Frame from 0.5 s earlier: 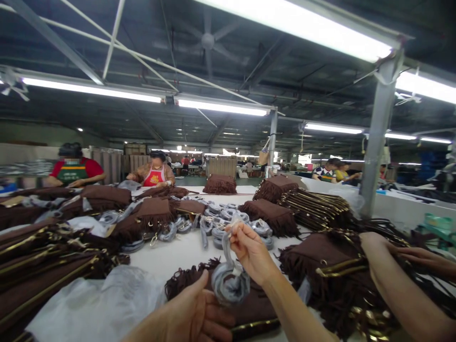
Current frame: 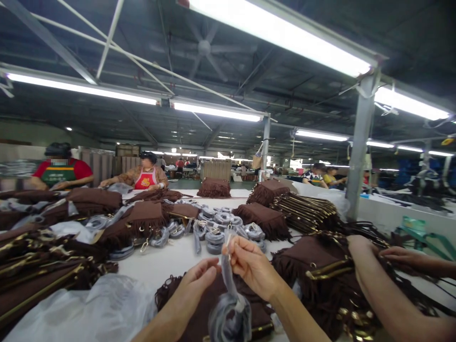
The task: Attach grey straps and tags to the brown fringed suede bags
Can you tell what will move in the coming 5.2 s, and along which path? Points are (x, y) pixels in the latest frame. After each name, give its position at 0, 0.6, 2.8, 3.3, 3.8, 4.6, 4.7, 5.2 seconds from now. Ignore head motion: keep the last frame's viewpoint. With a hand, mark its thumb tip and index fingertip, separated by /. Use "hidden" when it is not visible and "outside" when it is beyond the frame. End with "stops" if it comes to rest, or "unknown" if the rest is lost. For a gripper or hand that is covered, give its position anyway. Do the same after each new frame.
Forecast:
coiled grey strap: (230, 315) (224, 279) (251, 324) (255, 335) outside (256, 314) (259, 320) outside
left hand: (221, 271)/(223, 268) (219, 278)/(218, 262) (253, 310)/(257, 336) unknown
right hand: (234, 246)/(232, 254) (230, 280)/(232, 295) (257, 280)/(253, 286) (262, 278)/(257, 283) (265, 270)/(262, 276) (281, 302)/(274, 306) (281, 307)/(271, 306) (288, 326)/(271, 313)

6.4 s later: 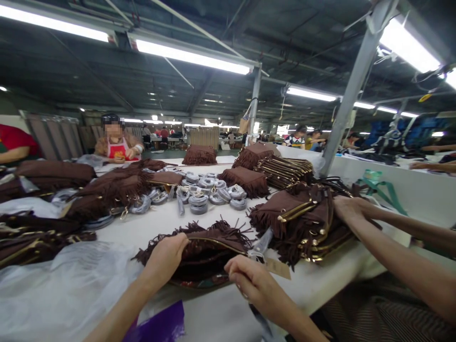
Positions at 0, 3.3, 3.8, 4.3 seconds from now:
brown fringed suede bag: (198, 256) (195, 244) (191, 246) (182, 243)
right hand: (234, 276)/(237, 286) (240, 255)/(234, 260) (237, 254)/(231, 258) (234, 251)/(226, 253)

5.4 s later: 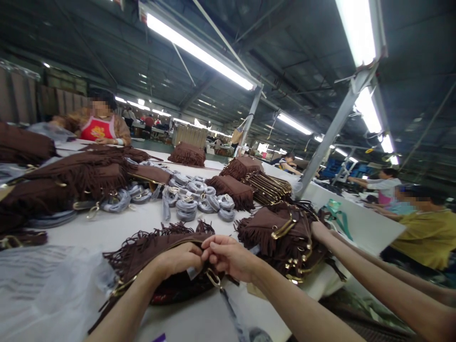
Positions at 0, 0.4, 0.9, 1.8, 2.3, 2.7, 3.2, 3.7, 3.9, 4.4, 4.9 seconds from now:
coiled grey strap: (248, 332) (248, 332) (248, 332) (248, 332) (248, 332) (248, 332) (248, 332) (248, 332) (248, 332) (222, 315) hidden
brown fringed suede bag: (162, 260) (162, 255) (158, 248) (160, 251) (160, 250) (160, 249) (159, 249) (162, 250) (163, 251) (179, 254) (202, 253)
left hand: (198, 268)/(199, 269) (204, 254)/(201, 256) (205, 244)/(202, 247) (208, 233)/(204, 238) (212, 237)/(207, 240) (209, 239)/(206, 244) (208, 239)/(205, 244) (208, 242)/(206, 248) (209, 242)/(208, 247) (172, 254)/(182, 242) (183, 250)/(187, 258)
right hand: (207, 246)/(205, 249) (215, 226)/(210, 231) (227, 223)/(222, 224) (212, 232)/(212, 235) (216, 231)/(213, 237) (213, 235)/(211, 240) (211, 235)/(210, 242) (212, 241)/(209, 247) (220, 265)/(217, 260) outside/(220, 323) unknown

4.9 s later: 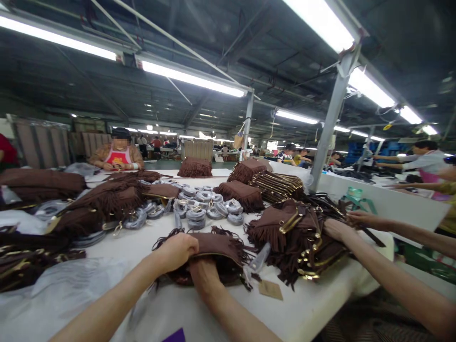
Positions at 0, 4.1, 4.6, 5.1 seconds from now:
brown fringed suede bag: (162, 191) (167, 189) (181, 191) (174, 250)
left hand: (190, 253)/(195, 260) (174, 194)/(173, 196) (173, 178)/(175, 182) (203, 250)/(202, 265)

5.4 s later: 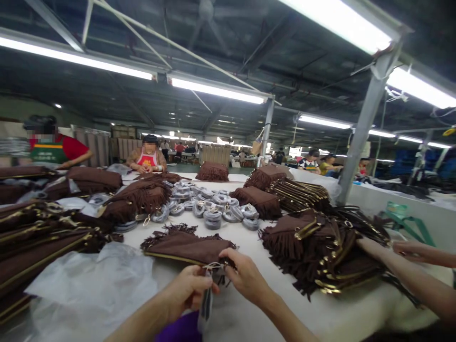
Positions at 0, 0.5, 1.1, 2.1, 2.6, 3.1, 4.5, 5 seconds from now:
brown fringed suede bag: (189, 248) (194, 252) (197, 252) (218, 253) (217, 257) stops
translucent white plastic bag: (94, 290) (94, 290) (94, 290) (94, 290) (94, 290) (66, 311) (117, 281) (117, 281)
left hand: (217, 280)/(214, 284) (209, 269)/(205, 270) (235, 278)/(234, 279) (170, 252)/(169, 255) (142, 256)/(142, 260) outside/(32, 335) (61, 339)/(79, 330) unknown
right hand: (231, 269)/(220, 262) (246, 263)/(234, 264) (230, 291)/(224, 280) (266, 277)/(259, 277) unknown

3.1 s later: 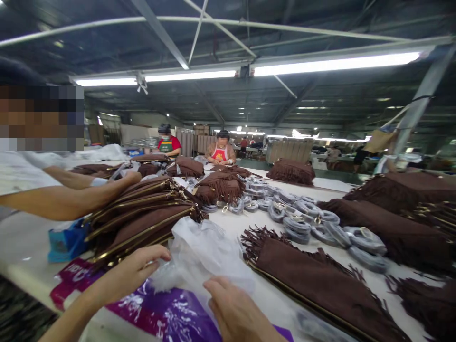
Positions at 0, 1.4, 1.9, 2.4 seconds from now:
translucent white plastic bag: (199, 261) (218, 252) stops
left hand: (159, 266)/(171, 259) (181, 270)/(188, 270) unknown
right hand: (208, 305)/(199, 305) (308, 333)/outside unknown

